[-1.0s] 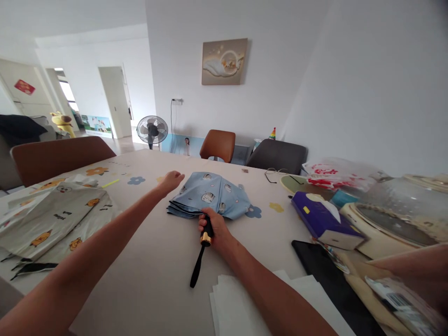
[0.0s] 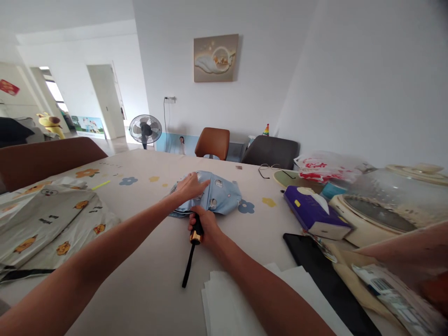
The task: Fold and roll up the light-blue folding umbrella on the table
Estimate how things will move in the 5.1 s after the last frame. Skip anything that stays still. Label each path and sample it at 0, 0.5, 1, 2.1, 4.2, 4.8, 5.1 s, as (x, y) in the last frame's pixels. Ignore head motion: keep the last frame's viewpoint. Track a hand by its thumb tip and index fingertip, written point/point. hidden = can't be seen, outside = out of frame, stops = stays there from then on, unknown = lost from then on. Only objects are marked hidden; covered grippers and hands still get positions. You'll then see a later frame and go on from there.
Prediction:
light-blue folding umbrella: (209, 196) (212, 195) (210, 194) (229, 187) (206, 192) stops
left hand: (205, 181)/(196, 175) (215, 190)/(199, 183) (209, 190)/(201, 191) (189, 204)/(193, 200) (174, 178)/(178, 182) (164, 188)/(167, 187) (167, 186)/(168, 187)
right hand: (191, 208)/(195, 213) (188, 209)/(192, 215) (190, 207)/(189, 211) (214, 190)/(220, 195) (206, 192)/(200, 207) (200, 200)/(204, 207) (200, 202)/(204, 208)

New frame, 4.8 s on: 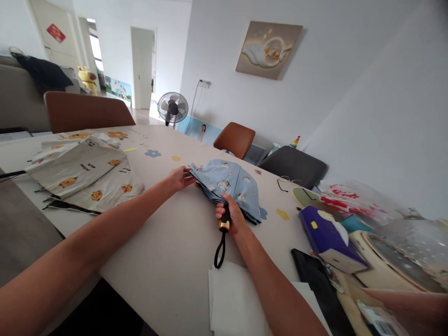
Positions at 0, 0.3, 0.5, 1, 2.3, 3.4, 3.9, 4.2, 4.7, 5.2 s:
left hand: (187, 169)/(191, 169) (192, 169)/(192, 170) (221, 185)/(220, 172) (205, 189)/(211, 188) (252, 193)/(246, 182) (247, 207)/(253, 209) (230, 172)/(230, 170) unknown
right hand: (222, 192)/(224, 199) (221, 194)/(224, 200) (220, 195)/(222, 199) (221, 195)/(222, 199) (221, 193)/(215, 195) unknown

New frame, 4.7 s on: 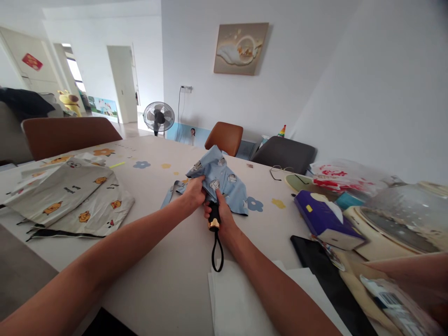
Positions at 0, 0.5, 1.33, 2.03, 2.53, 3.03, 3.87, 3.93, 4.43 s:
light-blue folding umbrella: (218, 183) (222, 183) (230, 183) (206, 181) (208, 180) (212, 179) (221, 182) stops
left hand: (205, 176)/(205, 175) (204, 171)/(204, 170) (212, 186)/(212, 199) (209, 185)/(206, 186) unknown
right hand: (216, 189)/(209, 200) (209, 197)/(212, 201) (217, 192)/(219, 199) (192, 202)/(196, 210) (192, 206)/(193, 209) (199, 200)/(205, 206) (209, 195)/(213, 200) (208, 196)/(213, 201) (209, 192)/(211, 199)

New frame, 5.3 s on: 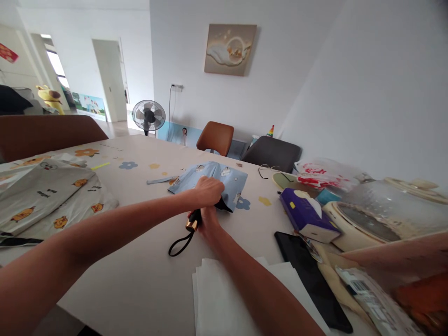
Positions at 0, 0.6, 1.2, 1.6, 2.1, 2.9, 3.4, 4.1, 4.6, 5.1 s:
light-blue folding umbrella: (211, 187) (209, 184) (205, 181) (203, 180) (202, 180) (200, 184) (197, 184) (203, 182) (209, 175) (209, 172)
left hand: (216, 195)/(216, 197) (202, 169)/(203, 169) (205, 156)/(214, 152) (194, 153)/(205, 152) (185, 156)/(193, 160) (169, 167)/(177, 162) (166, 168)/(173, 164) (164, 175)/(169, 171) (163, 170)/(167, 162) (209, 161)/(201, 156)
right hand: (197, 195)/(195, 201) (191, 197)/(194, 204) (190, 198)/(193, 206) (190, 199)/(193, 205) (190, 199)/(194, 204) (199, 186)/(198, 199) (200, 189)/(198, 198) (196, 192)/(199, 198) (195, 192)/(198, 201) (185, 199)/(191, 202)

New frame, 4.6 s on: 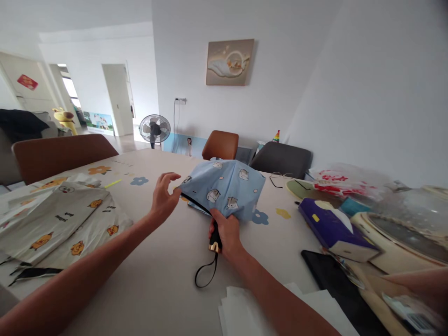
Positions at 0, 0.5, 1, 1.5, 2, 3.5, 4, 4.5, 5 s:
light-blue folding umbrella: (225, 192) (225, 189) (213, 191) (212, 194) (206, 199) (202, 204) (203, 208) (211, 214) (209, 219)
left hand: (177, 189)/(181, 180) (226, 179)/(215, 173) (208, 161)/(204, 162) (205, 163)/(200, 162) (195, 158)/(199, 163) (196, 168)/(200, 171) (197, 174)/(201, 177) (200, 176)/(199, 171) (228, 204)/(235, 207)
right hand: (211, 210)/(215, 220) (202, 219)/(208, 223) (192, 227)/(200, 228) (187, 233)/(194, 237) (194, 240)/(201, 240) (194, 224)/(183, 225) (193, 233)/(184, 228) (193, 232)/(192, 235) (192, 234)/(193, 237)

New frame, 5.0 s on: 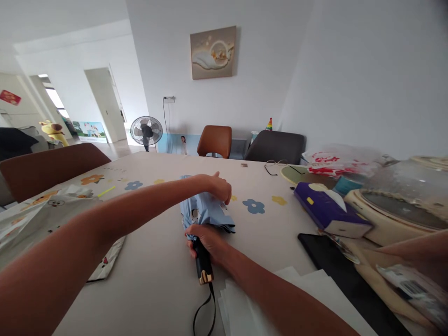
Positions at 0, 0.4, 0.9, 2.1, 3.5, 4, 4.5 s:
light-blue folding umbrella: (204, 215) (207, 208) (197, 209) (184, 217) (188, 196) (193, 191) (197, 190)
left hand: (222, 198)/(229, 200) (222, 186)/(226, 187) (158, 188)/(162, 188) (177, 202)/(179, 204) (165, 194)/(177, 197) (161, 190)/(160, 203) (163, 193)/(163, 206)
right hand: (188, 231)/(189, 234) (189, 226)/(191, 230) (191, 216)/(192, 224) (163, 233)/(172, 251) (185, 221)/(198, 235) (190, 210)/(201, 216) (193, 212)/(205, 215)

